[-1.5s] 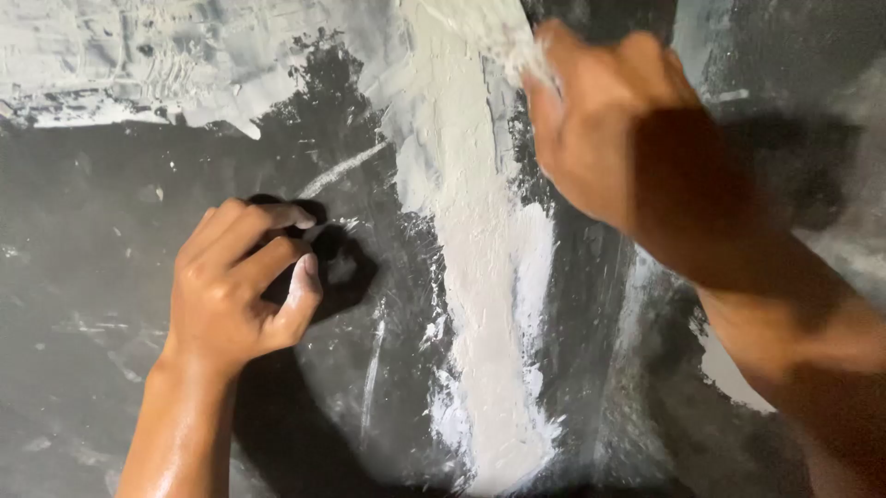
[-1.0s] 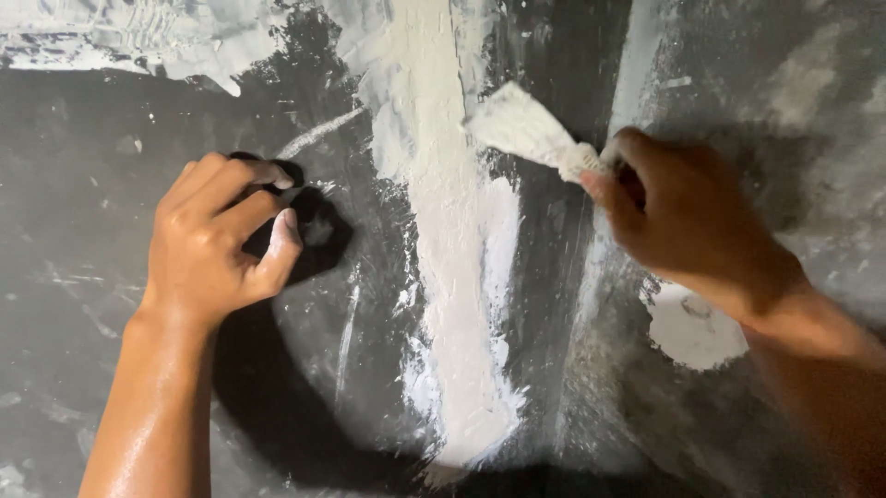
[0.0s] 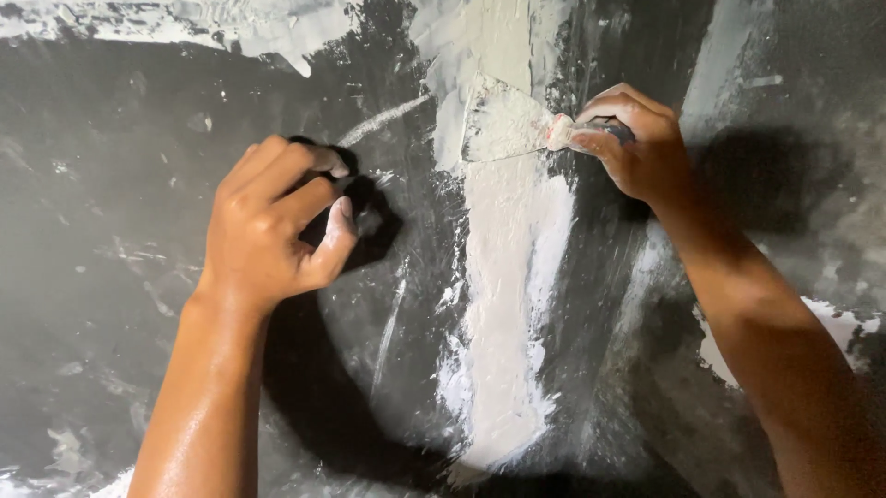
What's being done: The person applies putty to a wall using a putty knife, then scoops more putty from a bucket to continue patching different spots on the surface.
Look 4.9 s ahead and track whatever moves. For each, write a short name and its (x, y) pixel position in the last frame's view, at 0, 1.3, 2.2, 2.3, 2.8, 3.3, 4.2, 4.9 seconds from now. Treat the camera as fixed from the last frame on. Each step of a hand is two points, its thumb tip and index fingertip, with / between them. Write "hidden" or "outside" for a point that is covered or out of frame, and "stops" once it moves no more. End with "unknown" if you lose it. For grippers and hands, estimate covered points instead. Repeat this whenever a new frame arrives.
putty knife with red and black handle: (545, 130) (559, 258) (481, 187) (471, 185) (440, 211) (454, 209) (456, 226) (512, 186)
left hand: (340, 203)/(327, 203) (346, 205)/(328, 209) (413, 260)/(387, 236) (441, 275)/(395, 248) (401, 286)/(354, 277) (423, 286)/(380, 282) (418, 295)/(378, 296) (490, 275)/(447, 272)
right hand: (575, 137)/(585, 118) (575, 291)/(591, 295) (468, 206)/(445, 203) (456, 207)/(437, 200) (418, 226)/(390, 253) (435, 230)/(412, 250) (436, 238)/(415, 276) (505, 201)/(479, 206)

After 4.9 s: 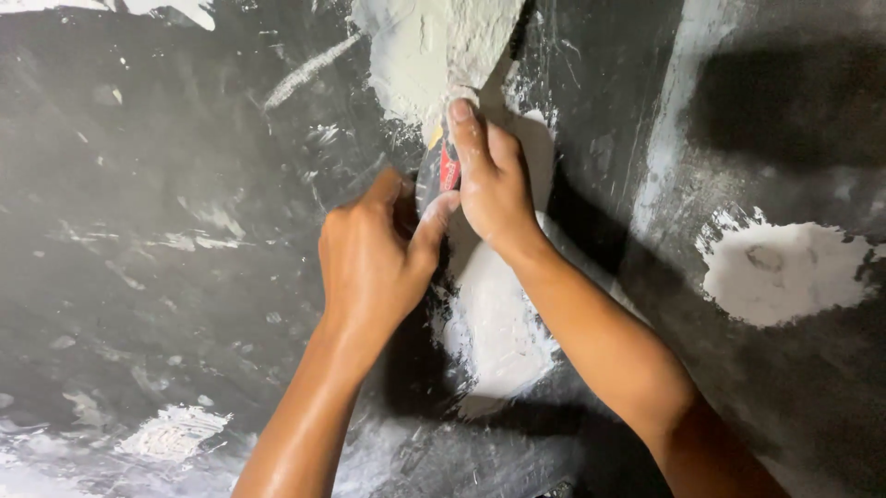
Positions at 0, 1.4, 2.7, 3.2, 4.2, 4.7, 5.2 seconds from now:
putty knife with red and black handle: (464, 89) (508, 199) (559, 34) (515, 103) (428, 134) (460, 139) (410, 192)
left hand: (452, 200)/(406, 205) (350, 241)/(349, 229) (332, 273)/(327, 265) (334, 274)/(330, 267) (398, 213)/(374, 232) (435, 249)/(408, 252) (421, 309)/(408, 319)
right hand: (461, 109)/(438, 120) (519, 209)/(513, 240) (572, 30)/(587, 61) (519, 121)/(523, 130) (444, 124)/(393, 166) (481, 131)/(429, 192) (421, 190)/(394, 220)

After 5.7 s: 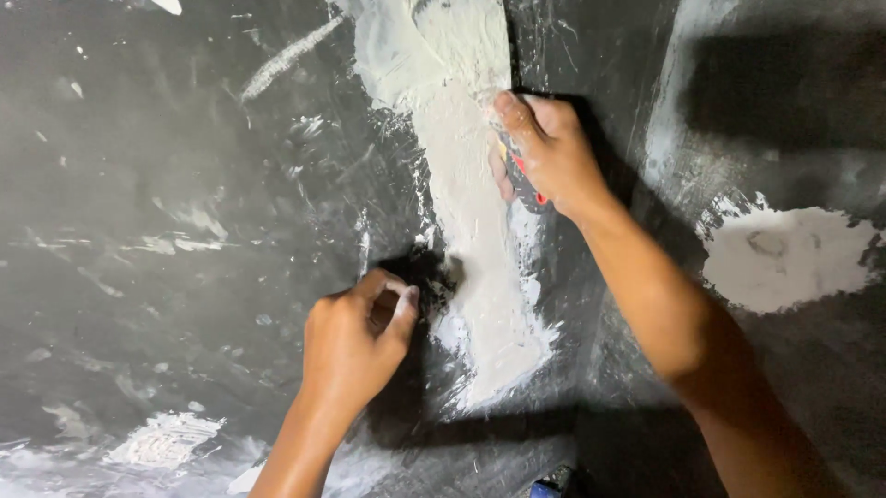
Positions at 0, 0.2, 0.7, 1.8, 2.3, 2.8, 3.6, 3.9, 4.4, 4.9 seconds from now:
putty knife with red and black handle: (491, 91) (488, 156) (524, 46) hidden hidden hidden (523, 50) (569, 88) (531, 60) (575, 81)
left hand: (408, 299)/(404, 295) (388, 266)/(386, 261) (363, 261)/(357, 256) (356, 269)/(353, 266) (360, 270)/(355, 270) (360, 271)/(359, 269) stops
right hand: (503, 106)/(491, 140) (496, 164)/(499, 210) (545, 39)/(544, 105) unknown

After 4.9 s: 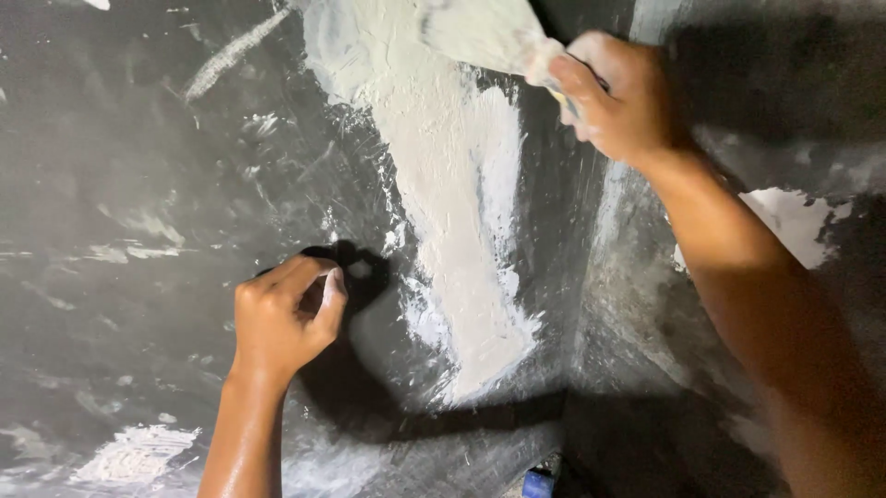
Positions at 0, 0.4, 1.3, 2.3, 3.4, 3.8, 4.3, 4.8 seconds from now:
putty knife with red and black handle: (534, 57) (482, 53) outside hidden (492, 170) (434, 55) (444, 154) (566, 281)
left hand: (333, 270)/(330, 271) (331, 272)/(328, 272) (329, 271)/(327, 270) (331, 268)/(329, 268) (335, 283)/(332, 280) (333, 292)/(328, 287) (339, 288)/(333, 285) (352, 296)/(351, 294)
right hand: (555, 61)/(562, 87) (501, 63)/(520, 77) outside unknown

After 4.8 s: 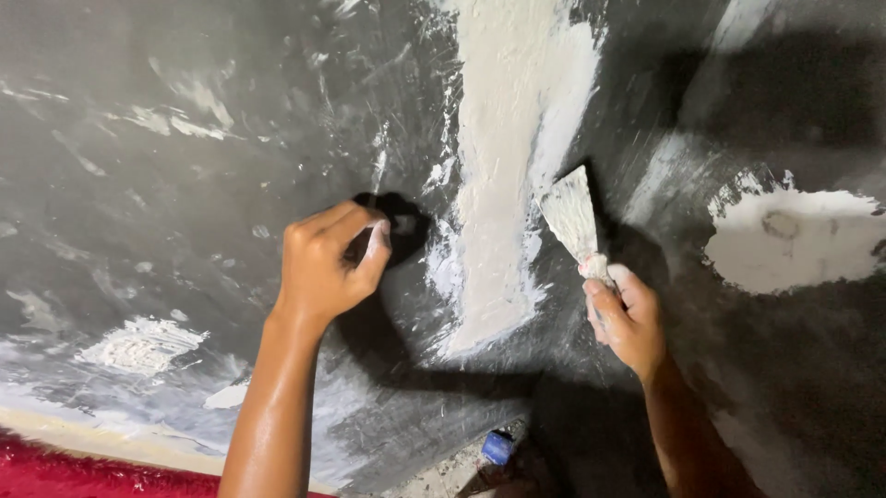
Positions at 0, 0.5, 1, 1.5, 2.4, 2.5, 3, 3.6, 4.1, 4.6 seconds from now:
putty knife with red and black handle: (588, 256) (639, 377) (698, 379) (747, 477) hidden hidden hidden hidden hidden hidden
left hand: (381, 230)/(378, 228) (479, 345)/(483, 335) (561, 343)/(567, 327) (639, 380)/(649, 365) outside outside unknown
right hand: (589, 287)/(584, 285) (651, 405)/(614, 411) (709, 412)/(692, 407) outside unknown

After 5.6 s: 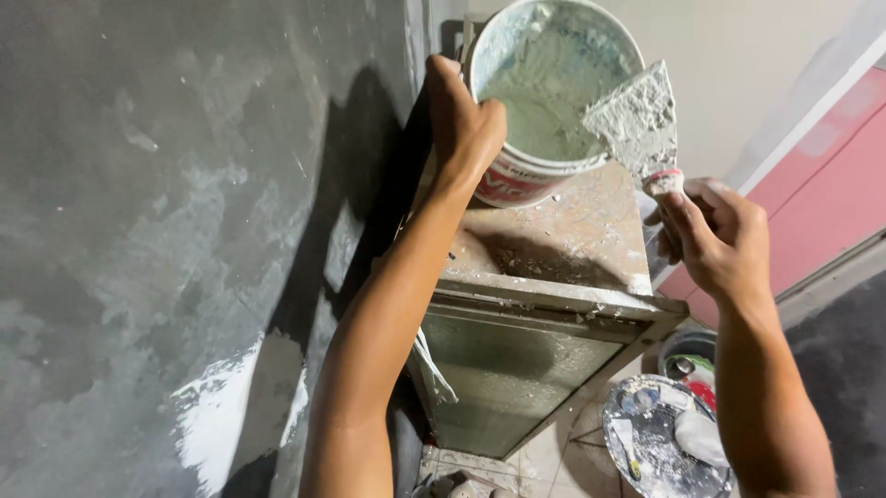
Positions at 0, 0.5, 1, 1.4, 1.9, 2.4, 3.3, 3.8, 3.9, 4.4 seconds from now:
putty knife with red and black handle: (659, 169) (715, 161) (698, 163) (557, 135) hidden hidden hidden (560, 136) (561, 146) (648, 134)
white and red Vinilex putty bucket: (548, 102) (612, 96) (587, 123) (584, 130) (597, 133) (591, 122) (599, 127) (617, 113) (629, 113) (665, 117)
left hand: (480, 96)/(452, 63) (494, 80)/(484, 26) (493, 112)/(517, 51) (499, 117)/(543, 56) (505, 119)/(549, 56) (498, 108)/(531, 54) (519, 95)/(558, 49) (531, 83)/(566, 41) (540, 80)/(577, 36) (594, 76)/(646, 24)
right hand: (673, 194)/(661, 196) (771, 207)/(755, 178) (748, 190)/(734, 163) (595, 161)/(584, 159) (537, 149)/(552, 158) (564, 149)/(589, 151) (593, 142)/(614, 149) (577, 174)/(583, 155) (585, 187)/(594, 173) (674, 140)/(674, 130)

